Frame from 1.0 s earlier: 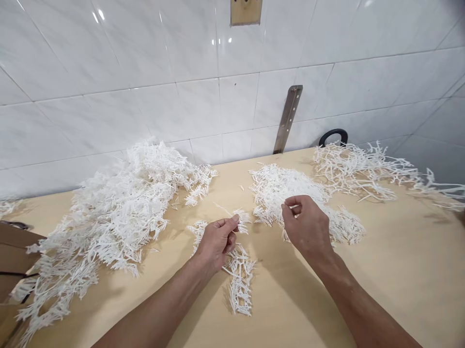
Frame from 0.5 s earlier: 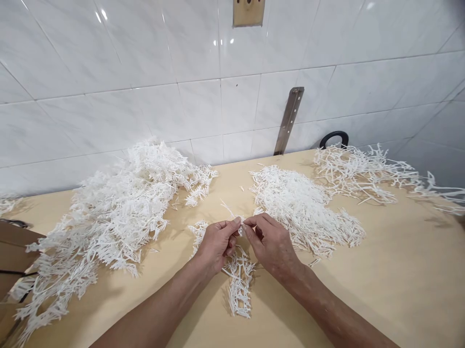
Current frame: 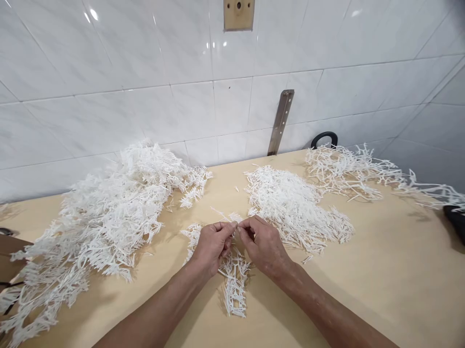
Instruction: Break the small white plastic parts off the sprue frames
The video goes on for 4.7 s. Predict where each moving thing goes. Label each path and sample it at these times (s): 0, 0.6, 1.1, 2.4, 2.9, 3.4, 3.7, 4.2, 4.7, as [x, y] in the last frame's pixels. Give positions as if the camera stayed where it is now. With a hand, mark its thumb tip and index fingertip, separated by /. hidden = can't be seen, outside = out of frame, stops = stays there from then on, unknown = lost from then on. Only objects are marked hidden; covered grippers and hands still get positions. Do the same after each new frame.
right hand: [243, 228]/[240, 233] [239, 232]/[240, 240] [288, 208]/[285, 205] [234, 227]/[238, 238] [238, 232]/[238, 237] [243, 236]/[241, 241] [259, 219]/[259, 222] [239, 229]/[236, 235] [239, 236]/[240, 246]

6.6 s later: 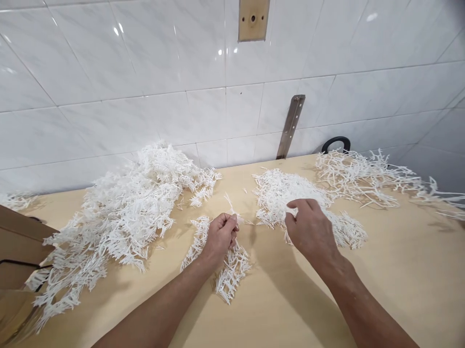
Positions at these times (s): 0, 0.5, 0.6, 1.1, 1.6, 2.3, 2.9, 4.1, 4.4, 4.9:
white plastic sprue frame with small parts: [230, 254] [230, 254] [230, 254] [233, 257] [229, 258] [226, 264] stops
left hand: [239, 215]/[234, 228] [241, 217]/[237, 226] [245, 220]/[237, 225] [246, 224]/[245, 223] [244, 224]/[241, 230] [246, 226]/[244, 235] [244, 228]/[239, 238] [244, 226]/[242, 235] stops
right hand: [292, 213]/[288, 209] [265, 220]/[262, 223] [262, 221]/[258, 218] [249, 224]/[247, 226] [249, 224]/[250, 231] [250, 224]/[248, 229] [251, 225]/[249, 232] [249, 228]/[247, 230] stops

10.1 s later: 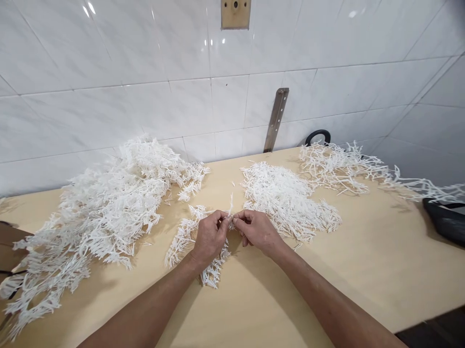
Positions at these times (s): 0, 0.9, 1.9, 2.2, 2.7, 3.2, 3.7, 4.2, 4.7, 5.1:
right hand: [235, 221]/[234, 227] [235, 227]/[233, 228] [247, 209]/[246, 213] [230, 222]/[232, 230] [231, 224]/[233, 228] [232, 223]/[234, 227] [243, 221]/[243, 222] [250, 205]/[250, 214] [231, 224]/[233, 229] [236, 224]/[233, 226]

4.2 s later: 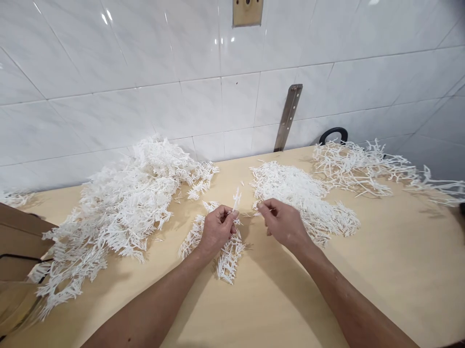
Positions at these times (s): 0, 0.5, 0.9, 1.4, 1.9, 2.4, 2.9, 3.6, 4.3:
left hand: [239, 211]/[235, 218] [241, 212]/[237, 219] [243, 215]/[238, 222] [238, 219]/[234, 228] [236, 211]/[233, 221] [240, 215]/[238, 222] [240, 214]/[238, 221] [239, 216]/[236, 224] [245, 223]/[247, 218]
right hand: [259, 205]/[260, 213] [240, 223]/[242, 228] [245, 223]/[242, 225] [244, 229]/[244, 228] [256, 212]/[260, 213] [243, 220]/[245, 230] [243, 221]/[241, 226] [252, 219]/[252, 223] [269, 204]/[266, 205]

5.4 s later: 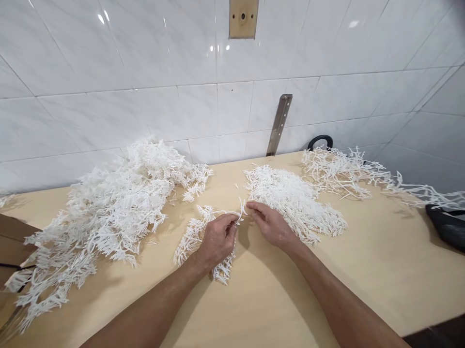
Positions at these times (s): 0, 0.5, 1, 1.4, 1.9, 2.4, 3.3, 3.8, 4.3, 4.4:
white plastic sprue frame with small parts: [217, 247] [217, 244] [218, 244] [229, 238] [222, 235] [225, 237] [230, 230] [227, 232] [224, 212] [236, 224]
left hand: [236, 225]/[243, 221] [240, 238]/[253, 234] [243, 229]/[249, 226] [221, 214]/[217, 206] [216, 207]/[219, 200] [224, 210]/[224, 197] [212, 195]/[215, 197] unknown
right hand: [253, 213]/[246, 207] [250, 206]/[244, 210] [244, 214]/[245, 222] [250, 207]/[250, 213] [244, 222]/[241, 225] [247, 206]/[245, 206] [240, 208]/[240, 220] [242, 207]/[242, 219] [241, 209]/[240, 211] [241, 209]/[239, 209]

